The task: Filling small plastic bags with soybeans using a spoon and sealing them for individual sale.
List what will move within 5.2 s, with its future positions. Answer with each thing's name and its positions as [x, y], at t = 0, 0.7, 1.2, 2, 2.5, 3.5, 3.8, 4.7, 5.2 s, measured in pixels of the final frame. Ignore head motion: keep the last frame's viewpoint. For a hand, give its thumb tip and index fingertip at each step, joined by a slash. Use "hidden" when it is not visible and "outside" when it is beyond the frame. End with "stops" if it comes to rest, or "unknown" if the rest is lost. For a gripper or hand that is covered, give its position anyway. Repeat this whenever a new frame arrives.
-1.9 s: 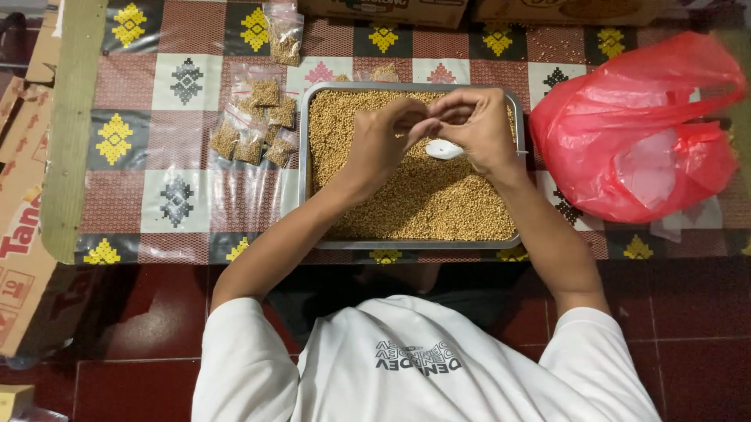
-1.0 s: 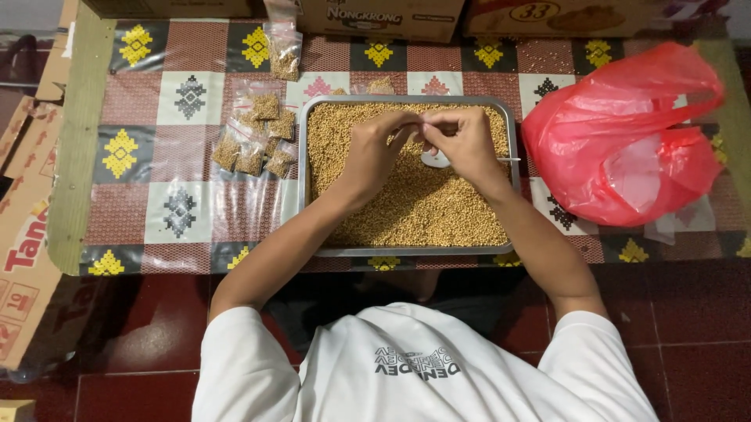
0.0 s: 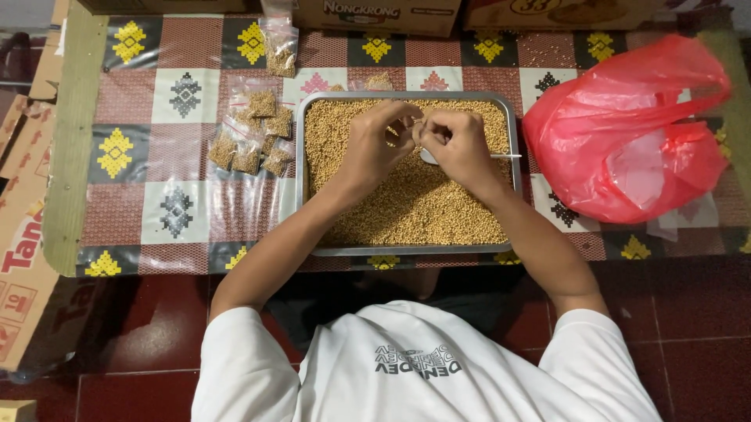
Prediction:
white plastic spoon: [437, 156] [437, 156] [437, 156] [449, 160] [464, 124] [456, 120] [434, 117] [453, 156] [443, 157]
small clear zip bag: [411, 131] [416, 131] [413, 134] [383, 106] [382, 104] [398, 131] [403, 130] [405, 138] [418, 130]
left hand: [413, 136]/[423, 119] [431, 153]/[427, 111] [428, 148]/[430, 115] [400, 122]/[391, 84] [399, 120]/[389, 82] [406, 149]/[405, 114] [416, 148]/[410, 116] [407, 138]/[412, 114] [414, 131]/[409, 113]
right hand: [417, 135]/[424, 146] [430, 123]/[430, 140] [433, 127]/[434, 137] [471, 159]/[466, 161] [487, 125]/[480, 123] [471, 121]/[467, 113] [453, 103]/[449, 101] [464, 161]/[459, 150] [432, 129]/[427, 119]

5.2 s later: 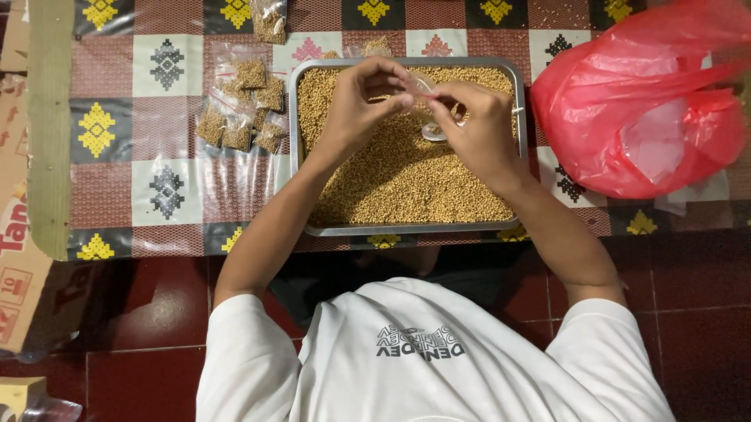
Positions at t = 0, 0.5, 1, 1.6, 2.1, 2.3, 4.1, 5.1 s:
small clear zip bag: [418, 101] [415, 112] [418, 112] [414, 114] [420, 101] [419, 109] [267, 5] hidden
left hand: [414, 102]/[408, 81] [414, 98]/[413, 97] [411, 97]/[407, 98] [413, 102]/[412, 88] [420, 120]/[419, 114] [415, 110]/[413, 123] [266, 41]/outside [325, 8]/outside
right hand: [433, 99]/[428, 88] [419, 98]/[416, 93] [425, 95]/[428, 95] [414, 104]/[414, 106] [429, 88]/[430, 89] [428, 91]/[430, 92] [641, 125]/[640, 117] [520, 104]/[516, 98]

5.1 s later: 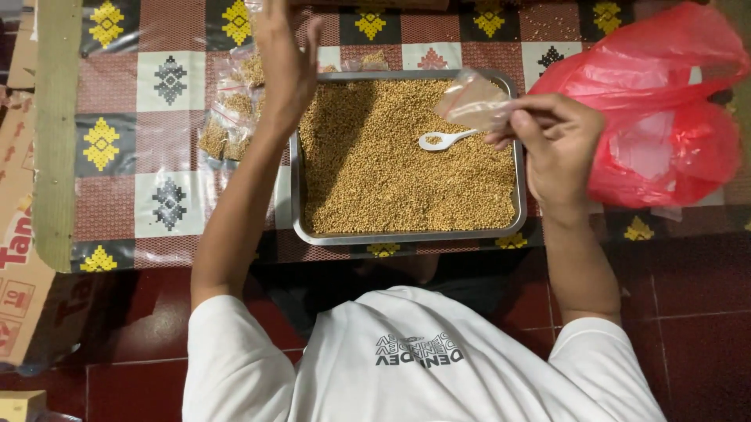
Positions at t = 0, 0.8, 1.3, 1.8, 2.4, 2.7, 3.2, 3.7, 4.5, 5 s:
small clear zip bag: [472, 101] [421, 118] [414, 99] [427, 104] [423, 113] [428, 118] [430, 118] [426, 117] [360, 102] [360, 110]
left hand: [322, 22]/outside [431, 98]/[428, 96] [403, 76]/[400, 77] [433, 114]/[429, 92] [424, 105]/[425, 92] [433, 111]/[427, 99] [421, 121]/[425, 109] [443, 133]/[441, 99] [377, 126]/[371, 84] [380, 133]/[370, 87]
right hand: [511, 112]/[506, 106] [441, 103]/[444, 97] [427, 129]/[429, 109] [446, 92]/[450, 80] [434, 117]/[430, 113] [432, 113]/[431, 110] [434, 114]/[440, 112] [434, 110]/[439, 112] [458, 132]/[457, 123] [474, 126]/[471, 121]

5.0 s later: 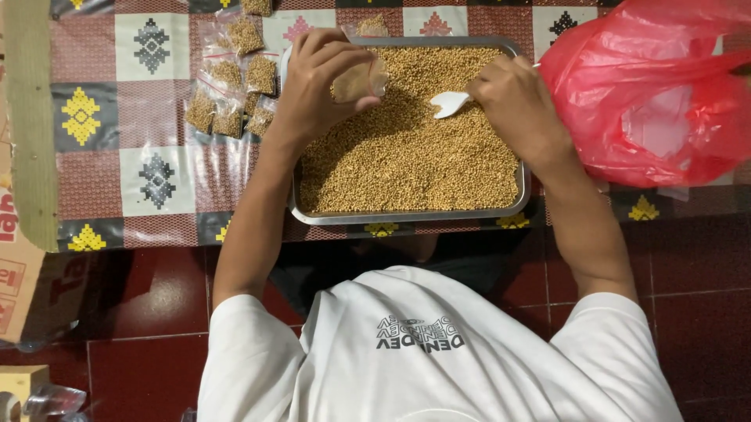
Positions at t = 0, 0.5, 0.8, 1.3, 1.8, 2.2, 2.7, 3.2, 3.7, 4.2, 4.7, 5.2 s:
white plastic spoon: [461, 100] [444, 94] [456, 78] [426, 71] [418, 45] [436, 108] [445, 110] stops
small clear zip bag: [359, 81] [366, 87] [376, 85] [398, 85] [388, 83] [404, 97] [419, 94] [419, 90] [418, 95] [429, 104] [420, 96] [287, 7]
left hand: [380, 107]/[370, 56] [383, 108]/[374, 69] [392, 109]/[386, 67] [408, 106]/[400, 73] [406, 103]/[395, 64] [414, 106]/[407, 74] [412, 78]/[413, 72] [419, 81]/[415, 68] [414, 80]/[410, 62] [406, 75]/[398, 55] [413, 113]/[416, 105] [298, 7]/outside
right hand: [480, 101]/[478, 95] [457, 93]/[450, 87] [468, 77]/[462, 68] [451, 53]/[448, 55] [465, 30]/[462, 37] [444, 120]/[441, 88] [431, 83]/[429, 77] [422, 83]/[425, 80] [423, 83]/[427, 81] [444, 80]/[440, 86] [445, 73]/[437, 74] [512, 59]/[506, 51]

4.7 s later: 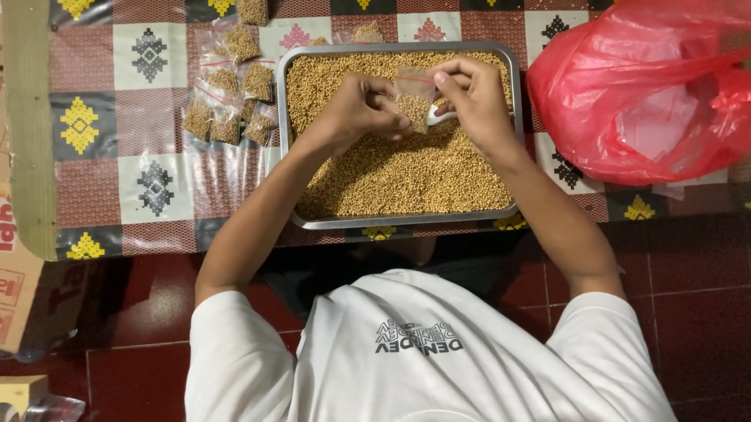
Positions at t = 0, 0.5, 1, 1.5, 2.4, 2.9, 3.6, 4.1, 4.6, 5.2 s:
small clear zip bag: [414, 101] [282, 16] [253, 13] [256, 9] [253, 13] [251, 11] stops
small clear zip bag: hidden hidden hidden hidden [647, 114] [538, 123] [430, 73] [417, 72] [400, 82] [412, 107]
left hand: [408, 118]/[411, 110] [293, 16]/[280, 8] [243, 13]/[229, 12] [244, 10]/[241, 6] [237, 19]/outside [255, 11]/outside [357, 38]/[347, 21] [398, 79]/[399, 64] [398, 82]/[393, 67] [405, 115]/[415, 106]
right hand: [439, 78]/[430, 79] [504, 63]/[498, 56] [678, 104]/[658, 100] [644, 120]/[644, 104] [664, 124]/[660, 108] [571, 104]/[567, 109] [439, 86]/[446, 81] [419, 85]/[425, 76] [409, 86]/[404, 75] [409, 109]/[409, 109]

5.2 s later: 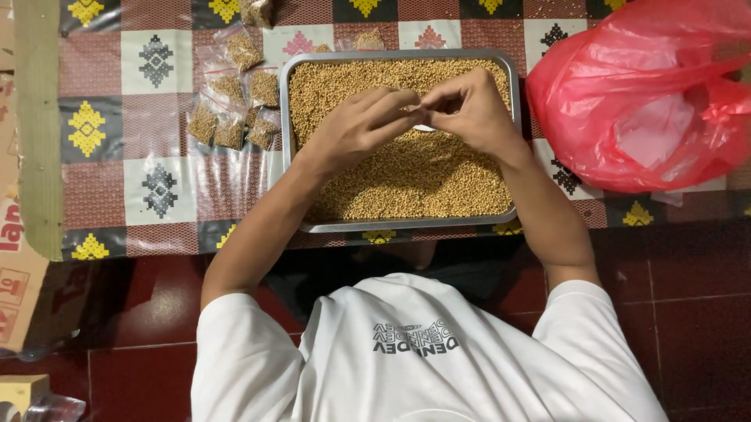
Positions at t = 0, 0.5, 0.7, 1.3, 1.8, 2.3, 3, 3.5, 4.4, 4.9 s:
white plastic spoon: [427, 127] [427, 127] [427, 127] [427, 127] [444, 119] [441, 114] [434, 102] [446, 84] [418, 69] [428, 114]
small clear zip bag: [417, 111] [420, 112] [419, 108] [418, 111] [375, 75] [366, 69] [377, 76] [387, 97] [390, 94] [402, 107]
left hand: [409, 119]/[420, 111] [407, 117]/[423, 109] [404, 117]/[417, 109] [421, 116]/[416, 98] [390, 82]/[385, 57] [383, 78]/[369, 50] [390, 94]/[377, 61] [400, 112]/[393, 76] [401, 110]/[391, 70] [404, 112]/[397, 71]
right hand: [414, 113]/[414, 114] [415, 117]/[413, 113] [417, 105]/[417, 103] [417, 99]/[424, 107] [455, 124]/[458, 118] [450, 115]/[448, 107] [444, 98]/[440, 92] [457, 80]/[457, 70] [453, 45]/[448, 45] [423, 125]/[428, 103]

